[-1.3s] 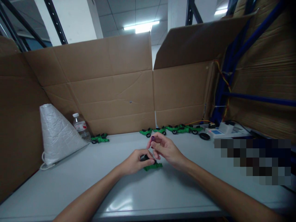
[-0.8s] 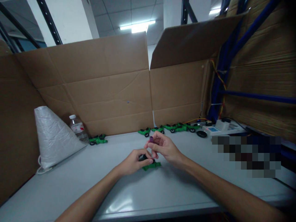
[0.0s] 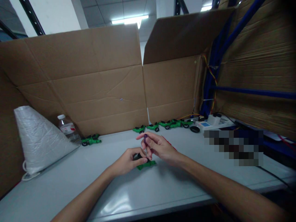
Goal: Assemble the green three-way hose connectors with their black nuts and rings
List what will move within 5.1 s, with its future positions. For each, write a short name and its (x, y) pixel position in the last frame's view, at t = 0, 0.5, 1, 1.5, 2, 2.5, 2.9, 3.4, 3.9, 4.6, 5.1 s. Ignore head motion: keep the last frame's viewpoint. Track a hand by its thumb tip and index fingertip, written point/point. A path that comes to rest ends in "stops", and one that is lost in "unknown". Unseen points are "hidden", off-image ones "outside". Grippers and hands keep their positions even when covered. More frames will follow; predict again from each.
green three-way hose connector: (145, 163) (145, 164) (145, 164) (145, 166) (144, 167) (145, 167) (146, 168) (146, 169) (145, 168) stops
left hand: (149, 161)/(146, 163) (149, 160)/(147, 163) (148, 162)/(146, 165) (148, 163)/(146, 166) (147, 164)/(147, 165) (149, 164)/(147, 166) (148, 167)/(148, 168) (152, 165)/(148, 167) (148, 166)/(151, 169) (149, 164)/(150, 165) (147, 164)/(153, 167)
right hand: (146, 140)/(140, 140) (144, 144)/(145, 142) (143, 144)/(146, 142) (141, 144)/(147, 142) (142, 143)/(145, 144) (140, 142)/(140, 142) (143, 140)/(140, 146) (141, 143)/(142, 148) (142, 148)/(141, 153) (142, 143)/(141, 150) (144, 145)/(140, 144)

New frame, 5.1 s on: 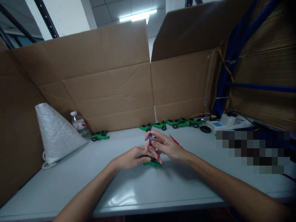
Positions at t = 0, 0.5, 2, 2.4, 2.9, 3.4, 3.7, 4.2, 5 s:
green three-way hose connector: (152, 163) (148, 163) (149, 166) (150, 164) (149, 163) (151, 163) (149, 161) (144, 153) (138, 141)
left hand: (154, 161)/(159, 164) (155, 161)/(154, 161) (157, 165)/(154, 165) (155, 163)/(155, 160) (153, 164)/(156, 162) (153, 163)/(157, 158) (153, 160)/(156, 158) (148, 151)/(148, 151) (141, 137)/(140, 137)
right hand: (151, 142)/(147, 141) (150, 141)/(149, 142) (149, 147)/(148, 143) (150, 141)/(151, 137) (152, 139)/(150, 137) (154, 137)/(151, 135) (150, 140)/(152, 139) (155, 142)/(156, 140) (169, 140)/(167, 138)

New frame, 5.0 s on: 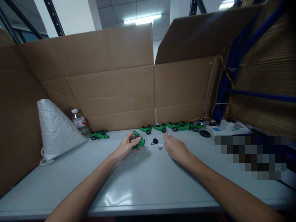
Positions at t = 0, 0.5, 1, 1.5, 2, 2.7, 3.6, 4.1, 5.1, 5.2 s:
white plastic ring: (161, 146) (159, 144) (156, 143) (153, 141) (152, 140) (155, 138) (151, 140) (147, 143) stops
left hand: (141, 138)/(141, 137) (137, 134)/(139, 134) (139, 135)/(140, 134) (141, 138)/(141, 135) (140, 135)/(143, 135) (139, 135)/(145, 135) (141, 138)/(146, 137) (145, 140)/(147, 138) (146, 140)/(147, 141) (146, 141)/(148, 141)
right hand: (168, 142)/(166, 140) (160, 146)/(161, 146) (160, 142)/(160, 144) (153, 142)/(156, 143) (151, 144)/(152, 141) (153, 141)/(153, 139) (151, 141)/(149, 142) (150, 143)/(149, 144) stops

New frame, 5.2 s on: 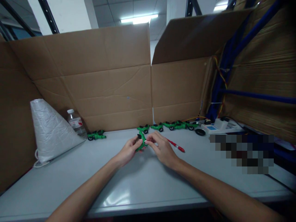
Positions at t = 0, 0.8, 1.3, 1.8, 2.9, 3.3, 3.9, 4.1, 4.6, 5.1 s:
left hand: (144, 141)/(146, 141) (143, 140)/(144, 146) (144, 141)/(143, 147) (146, 144)/(144, 149) (142, 140)/(143, 140) stops
right hand: (148, 141)/(148, 144) (145, 143)/(150, 145) (145, 145)/(149, 147) (144, 147)/(150, 148) (146, 146)/(146, 143) (147, 145)/(148, 145) (147, 146)/(149, 146) (146, 145)/(148, 146) (145, 145)/(147, 146) (144, 147)/(146, 145)

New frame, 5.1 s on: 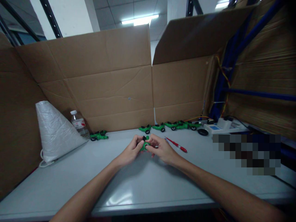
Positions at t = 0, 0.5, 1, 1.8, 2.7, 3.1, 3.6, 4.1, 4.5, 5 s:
green three-way hose connector: (145, 144) (146, 142) (147, 141) (144, 140) (144, 142) (144, 142) (145, 142) (145, 142) (142, 141) (137, 141)
white plastic ring: hidden hidden hidden (147, 140) hidden hidden hidden hidden (145, 140) (136, 138)
left hand: (145, 141)/(145, 142) (145, 141)/(146, 142) (147, 142)/(146, 138) (147, 147)/(144, 134) (146, 149)/(146, 134) (146, 149)/(146, 134) (146, 149)/(145, 134) (147, 150)/(146, 134) (144, 147)/(143, 133) (141, 141)/(142, 132)
right hand: (146, 147)/(148, 145) (146, 144)/(149, 144) (149, 139)/(149, 139) (150, 145)/(145, 138) (150, 146)/(148, 141) (150, 147)/(149, 142) (149, 147)/(149, 142) (149, 146)/(149, 140) (160, 134)/(157, 134) (159, 146)/(159, 145)

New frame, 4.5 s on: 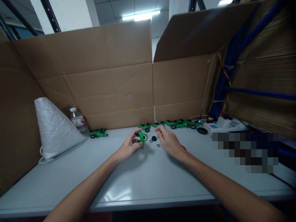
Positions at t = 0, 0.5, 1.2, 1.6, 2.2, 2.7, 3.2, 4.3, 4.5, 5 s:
white plastic ring: (145, 138) (135, 135) (140, 135) (141, 137) (141, 136) (142, 137) hidden hidden hidden hidden
black nut: (154, 139) (154, 139) (156, 137) (157, 138) (158, 138) (153, 136) (151, 136) (147, 140) (147, 139) (149, 143)
left hand: (144, 144)/(143, 131) (140, 138)/(141, 130) (143, 141)/(143, 134) (143, 142)/(145, 133) (140, 141)/(140, 135) (141, 141)/(142, 135) (144, 143)/(145, 137) (144, 145)/(146, 139) (143, 144)/(145, 138) (145, 147)/(148, 141)
right hand: (159, 132)/(156, 132) (158, 144)/(158, 143) (159, 139)/(153, 135) (160, 142)/(149, 140) (159, 141)/(157, 138) (152, 138)/(150, 134) (150, 137)/(150, 134) (149, 145)/(147, 137) (149, 145)/(147, 137) (149, 140)/(149, 139)

